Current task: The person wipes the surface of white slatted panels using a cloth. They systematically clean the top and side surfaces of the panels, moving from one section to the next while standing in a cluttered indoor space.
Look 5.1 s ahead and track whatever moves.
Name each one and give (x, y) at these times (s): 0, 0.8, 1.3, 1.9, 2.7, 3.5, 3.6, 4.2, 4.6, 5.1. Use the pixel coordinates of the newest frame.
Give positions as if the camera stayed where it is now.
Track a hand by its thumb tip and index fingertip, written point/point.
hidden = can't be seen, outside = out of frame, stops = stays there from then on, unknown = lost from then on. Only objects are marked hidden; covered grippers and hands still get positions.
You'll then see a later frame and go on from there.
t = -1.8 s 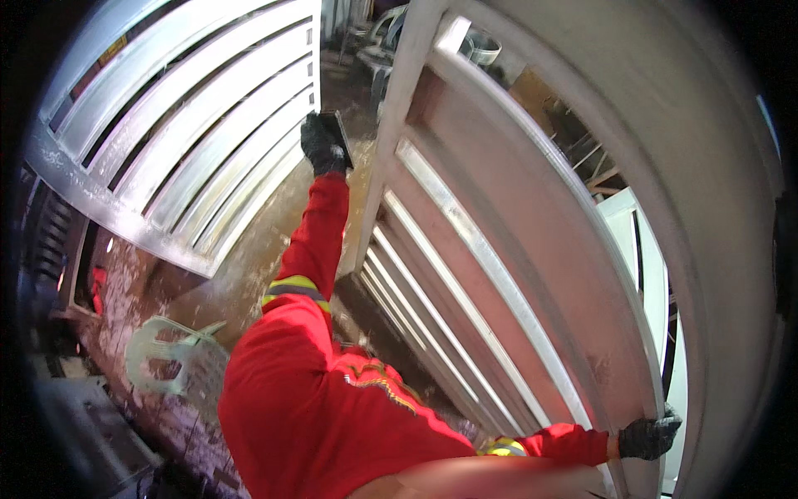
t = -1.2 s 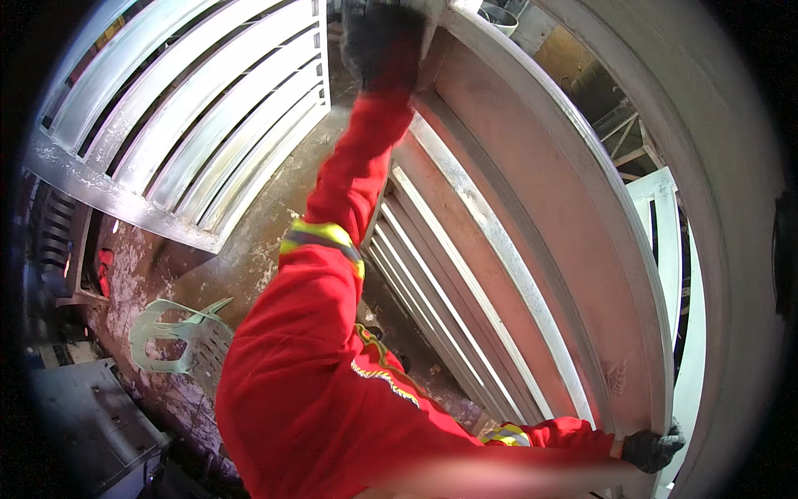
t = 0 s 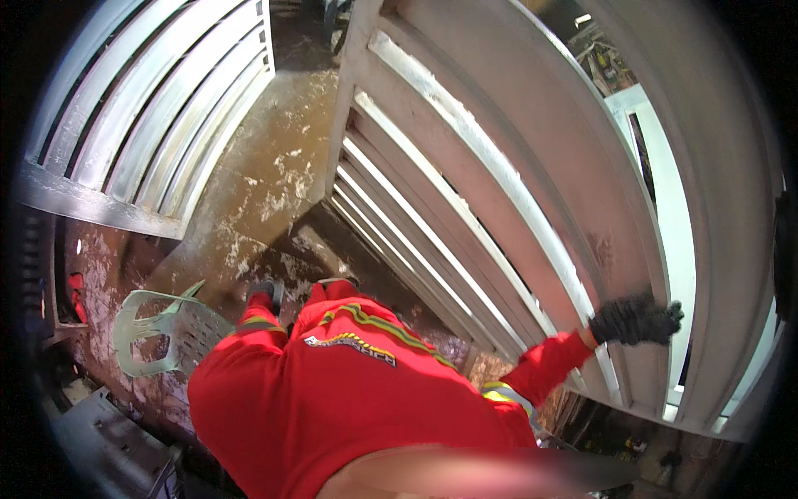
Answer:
dark folded sanding cloth: (276, 293) (333, 258) (304, 280) (326, 237) (340, 258) (280, 198) (294, 166) (321, 210) (337, 121) (627, 123)
left hand: (265, 277)/(257, 283) (334, 253)/(321, 244) (302, 281)/(293, 272) (334, 228)/(329, 228) (347, 269)/(338, 258) (285, 193)/(282, 179) (295, 162)/(288, 145) (315, 192)/(320, 185) (313, 71)/(322, 88) (663, 100)/(628, 85)
right hand: (655, 297)/(674, 304) (481, 222)/(472, 192) (380, 99)/(362, 77) (553, 67)/(580, 7) (667, 344)/(681, 337) (345, 22)/outside outside unknown

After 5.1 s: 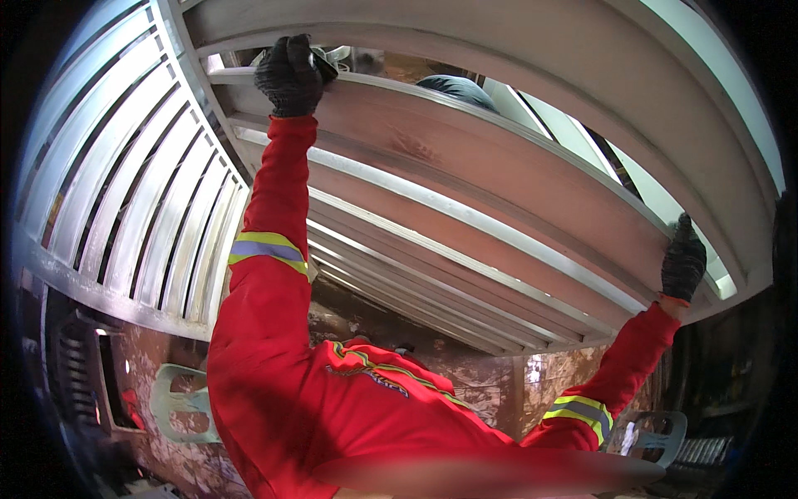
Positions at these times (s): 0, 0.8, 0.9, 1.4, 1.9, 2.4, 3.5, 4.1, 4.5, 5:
dark folded sanding cloth: (320, 67) (340, 70) (425, 82) (410, 86) (397, 77) (381, 78) (285, 71) (370, 78) (314, 79) (367, 77)
left hand: (303, 38)/(305, 51) (334, 55)/(325, 40) (414, 47)/(395, 57) (380, 56)/(378, 47) (392, 41)/(367, 55) (364, 54)/(366, 42) (281, 70)/(265, 52) (361, 69)/(354, 49) (308, 69)/(289, 53) (364, 69)/(354, 45)
right hand: (676, 235)/(679, 217) (679, 233)/(679, 227) (681, 238)/(679, 231) stops

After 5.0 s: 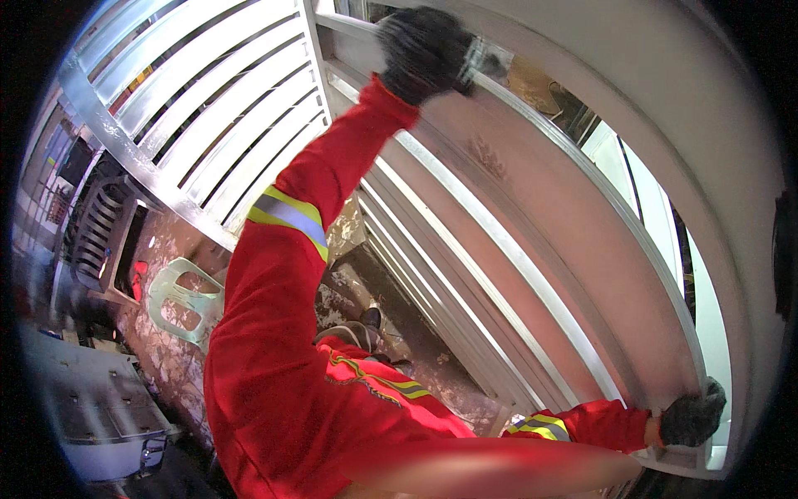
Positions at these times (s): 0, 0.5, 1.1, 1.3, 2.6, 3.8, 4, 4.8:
dark folded sanding cloth: (469, 65) (519, 78) (534, 90) (426, 40) (408, 26) (324, 34) (300, 128) hidden
left hand: (469, 55)/(463, 25) (506, 68)/(498, 45) (529, 92)/(515, 60) (433, 46)/(424, 15) (398, 25)/(393, 10) (327, 32)/(312, 30) (294, 112)/(292, 112) (299, 257)/(295, 261)
right hand: (711, 391)/(712, 381) (716, 394)/(715, 384) (713, 392)/(716, 381) (718, 381)/(714, 379) (606, 147)/(627, 189) (595, 144)/(613, 136) (520, 99)/(550, 113) (279, 50)/(295, 40)

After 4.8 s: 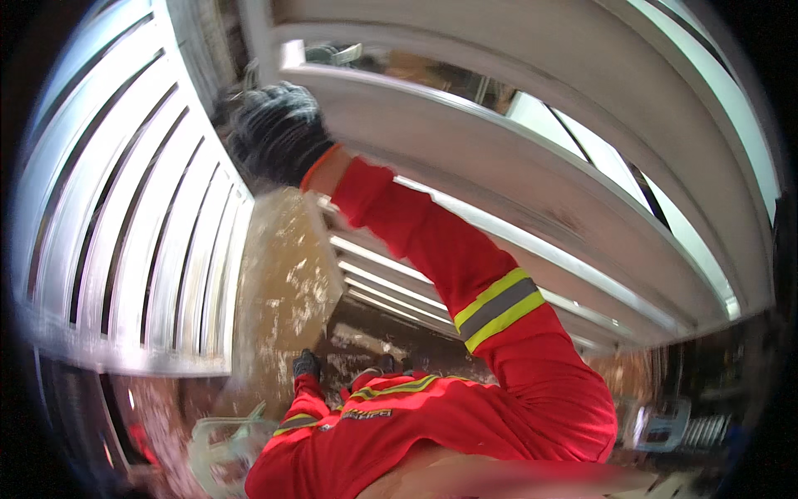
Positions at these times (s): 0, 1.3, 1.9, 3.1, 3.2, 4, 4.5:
dark folded sanding cloth: hidden (352, 327) (391, 343) (442, 349) (440, 353) hidden hidden
left hand: (312, 353)/(309, 358) (359, 328)/(349, 333) (397, 352)/(390, 344) (445, 354)/(440, 350) (445, 355)/(440, 351) (425, 364)/(421, 358) (404, 357)/(401, 351)
right hand: (238, 139)/(248, 116) (544, 136)/(560, 91) (739, 363)/(744, 357) (737, 323)/(742, 311) (736, 316)/(741, 303) (729, 299)/(739, 283) (663, 196)/(673, 182)

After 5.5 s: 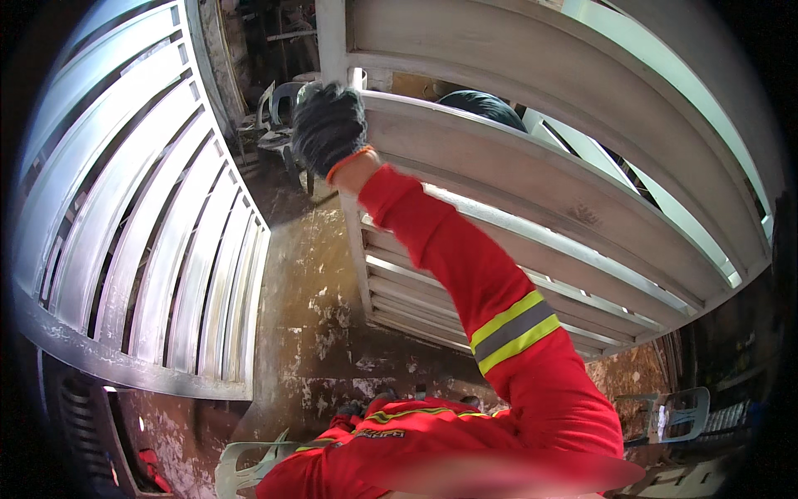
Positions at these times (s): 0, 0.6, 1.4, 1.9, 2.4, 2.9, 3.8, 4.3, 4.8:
left hand: (348, 390)/(342, 388) (356, 387)/(351, 385) (364, 389)/(359, 388) (369, 390)/(364, 387) (366, 397)/(361, 394) (362, 389)/(357, 386) (362, 404)/(358, 397) (351, 392)/(344, 389) (320, 184)/(327, 191)
right hand: (312, 109)/(321, 88) (349, 65)/(354, 55) (338, 86)/(344, 76) (335, 72)/(345, 41) (382, 110)/(382, 83) (644, 224)/(653, 211) (420, 166)/(429, 132) (454, 139)/(448, 107) (655, 230)/(667, 213)

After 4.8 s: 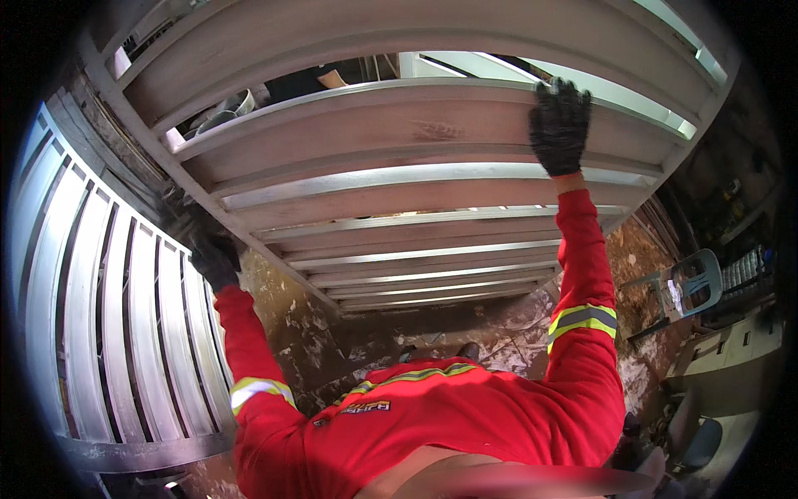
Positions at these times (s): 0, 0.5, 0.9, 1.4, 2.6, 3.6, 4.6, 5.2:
dark folded sanding cloth: hidden (251, 125) (260, 120) (321, 108) (348, 347) (345, 347) (247, 75) (289, 52)
left hand: (205, 235)/(217, 235) (240, 109)/(224, 108) (249, 99)/(234, 114) (289, 76)/(292, 85) (325, 337)/(336, 340) (324, 329)/(335, 335) (228, 50)/(226, 63) (281, 28)/(273, 17)
right hand: (539, 109)/(542, 83) (635, 122)/(632, 106) (633, 116)/(630, 106) (556, 113)/(567, 86) (183, 160)/(189, 150) (191, 164)/(182, 149) (600, 98)/(595, 83) (596, 84)/(600, 94)

